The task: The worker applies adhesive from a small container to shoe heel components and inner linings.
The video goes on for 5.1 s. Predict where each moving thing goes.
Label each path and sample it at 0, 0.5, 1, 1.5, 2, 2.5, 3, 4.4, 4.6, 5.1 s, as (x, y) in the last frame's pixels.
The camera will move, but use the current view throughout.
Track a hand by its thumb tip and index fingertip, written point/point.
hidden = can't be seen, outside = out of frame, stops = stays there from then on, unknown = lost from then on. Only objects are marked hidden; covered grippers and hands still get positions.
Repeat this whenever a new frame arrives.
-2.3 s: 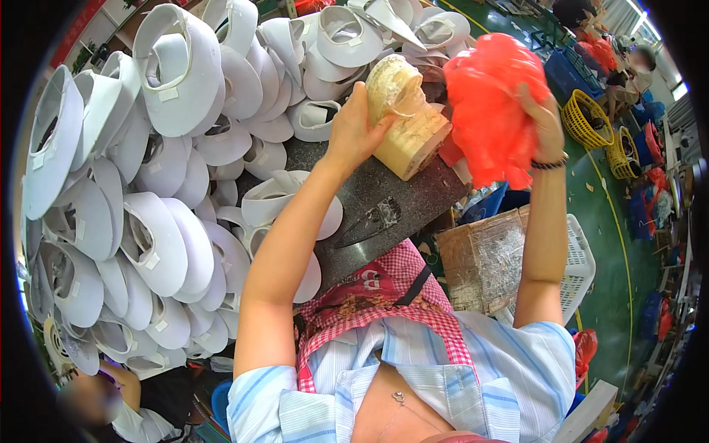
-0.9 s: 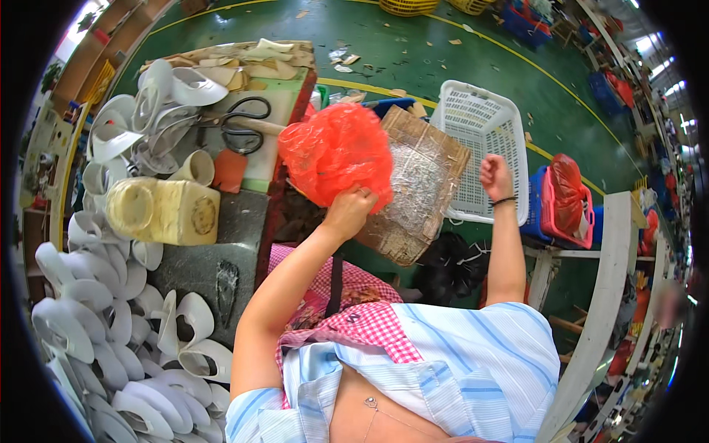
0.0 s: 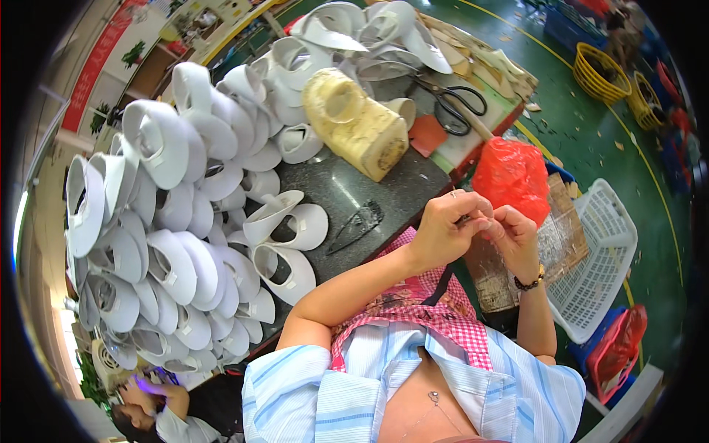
yellowish plastic glue container: (354, 124) (354, 124) (345, 138) (350, 135) (352, 134) (354, 134) (354, 136) stops
left hand: (483, 218)/(485, 213) (337, 135)/(310, 95) (341, 141)/(348, 108) (345, 137)/(355, 104) (348, 132)/(359, 102) (350, 131)/(362, 101) stops
right hand: (487, 220)/(487, 226) (375, 85)/(377, 62) (325, 88)/(343, 91) (349, 82)/(339, 85) (355, 84)/(346, 80) (362, 89)/(349, 80) (365, 91)/(355, 77) (363, 90)/(354, 83) stops

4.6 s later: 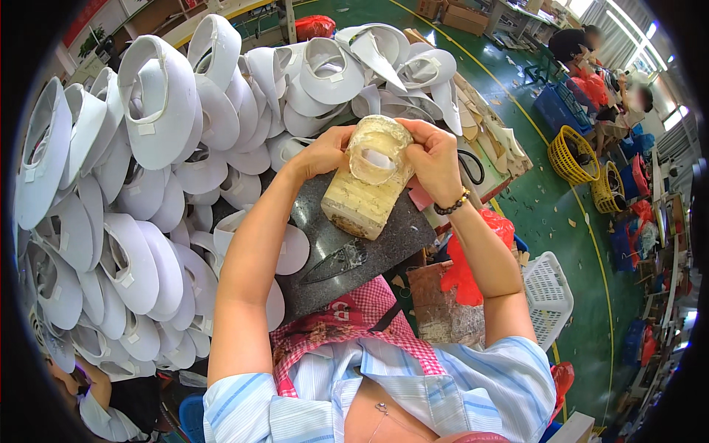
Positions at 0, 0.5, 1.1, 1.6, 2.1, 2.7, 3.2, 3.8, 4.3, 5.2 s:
yellowish plastic glue container: (367, 178) (369, 179) (370, 180) (371, 180) (369, 181) (378, 180) (379, 179) (382, 179) (384, 184) (388, 181)
left hand: (360, 169)/(378, 140) (362, 170)/(381, 141) (365, 169)/(382, 142) (364, 171)/(384, 142) (365, 170)/(381, 143) (368, 172)/(378, 141) (372, 169)/(377, 140) (373, 168)/(377, 140) (378, 172)/(379, 143) (378, 173)/(379, 142)
right hand: (402, 139)/(391, 124) (401, 137)/(391, 126) (413, 131)/(397, 118) (409, 145)/(401, 123) (406, 139)/(396, 124) (408, 158)/(410, 129) (407, 157)/(416, 135) (406, 129)/(397, 134) (422, 143)/(406, 131) (431, 152)/(426, 130)

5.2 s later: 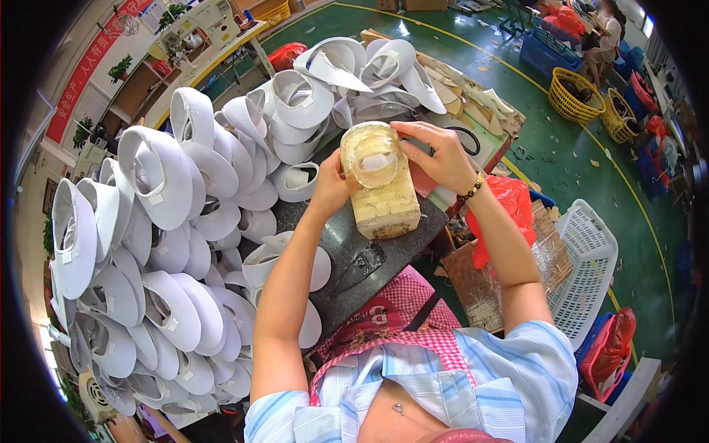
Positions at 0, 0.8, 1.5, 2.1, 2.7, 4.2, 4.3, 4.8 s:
right hand: (406, 141)/(395, 123) (400, 172)/(407, 170) (399, 129)/(402, 138) (383, 124)/(374, 129) (387, 133)/(377, 134) (417, 160)/(417, 131) (409, 161)/(404, 140) (413, 162)/(408, 149)

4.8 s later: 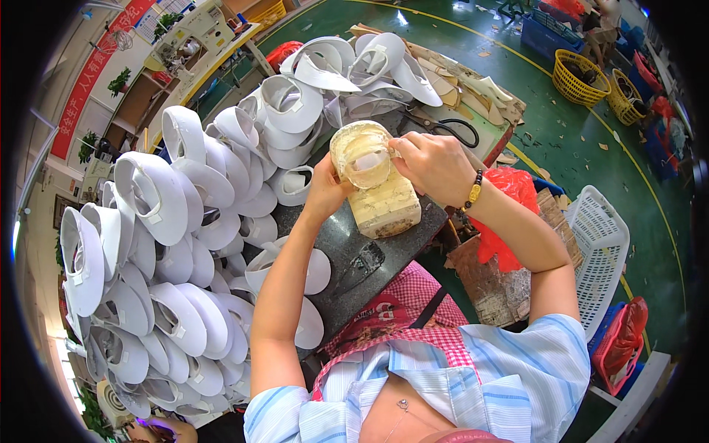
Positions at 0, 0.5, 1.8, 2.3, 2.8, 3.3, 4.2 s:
left hand: (367, 179)/(360, 149) (367, 175)/(358, 147) (369, 177)/(351, 161) (373, 175)/(349, 167) (363, 165)/(342, 153) (364, 176)/(350, 149) (375, 167)/(351, 155)
right hand: (403, 161)/(398, 148) (399, 147)/(407, 143) (387, 146)/(403, 139) (390, 140)/(401, 141) (393, 144)/(396, 163) (385, 152)/(395, 145) (379, 135)/(379, 155)

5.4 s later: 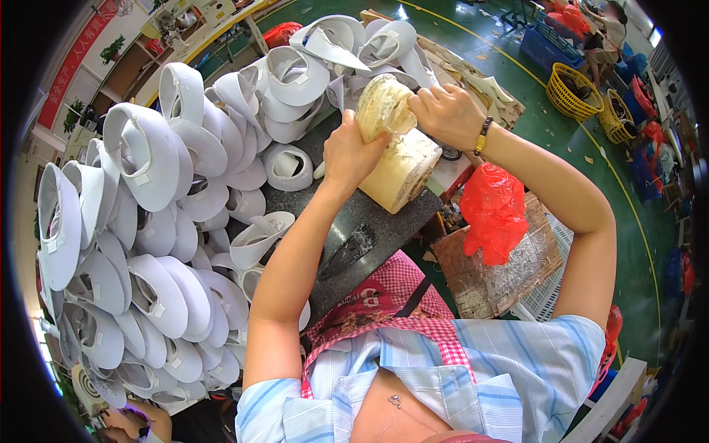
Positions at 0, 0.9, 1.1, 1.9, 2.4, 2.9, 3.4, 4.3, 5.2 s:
yellowish plastic glue container: (397, 147) (376, 163) (379, 161) (379, 160) (386, 162) (396, 149) (398, 143) (400, 141) (400, 148)
left hand: (386, 135)/(357, 126) (368, 160)/(350, 132) (369, 161)/(349, 137) (370, 159)/(346, 148) (379, 181)/(354, 137) (402, 140)/(364, 80) (406, 126)/(371, 85) (406, 129)/(370, 84) (412, 147)/(368, 89)
right hand: (423, 110)/(423, 105) (432, 143)/(429, 149) (398, 142)/(409, 165) (402, 171)/(394, 164) (416, 120)/(411, 133) (420, 127)/(418, 118) (396, 125)/(395, 104) (395, 93)/(398, 100) (409, 104)/(409, 96)

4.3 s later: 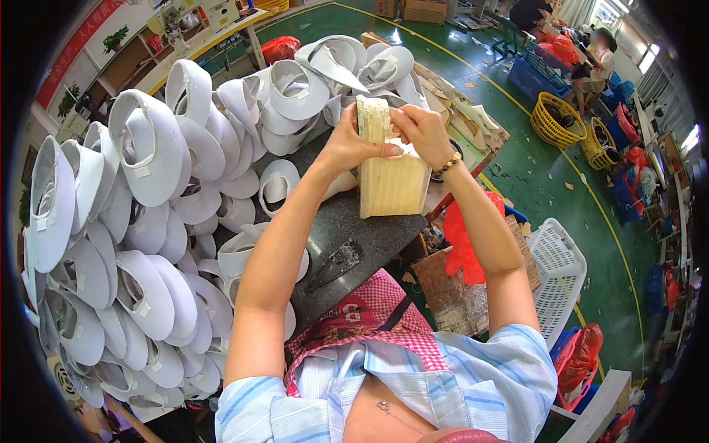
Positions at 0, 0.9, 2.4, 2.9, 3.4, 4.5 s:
yellowish plastic glue container: (392, 162) (392, 168) (392, 172) (391, 172) (393, 178) (391, 179)
left hand: (400, 150)/(368, 105) (404, 168)/(366, 110) (401, 169)/(368, 114) (398, 174)/(361, 114) (399, 179)/(360, 118) (393, 182)/(360, 121)
right hand: (392, 116)/(393, 122) (404, 127)/(405, 120) (396, 146)/(399, 128) (393, 120)/(397, 135) (394, 146)/(396, 140) (385, 158)/(384, 129)

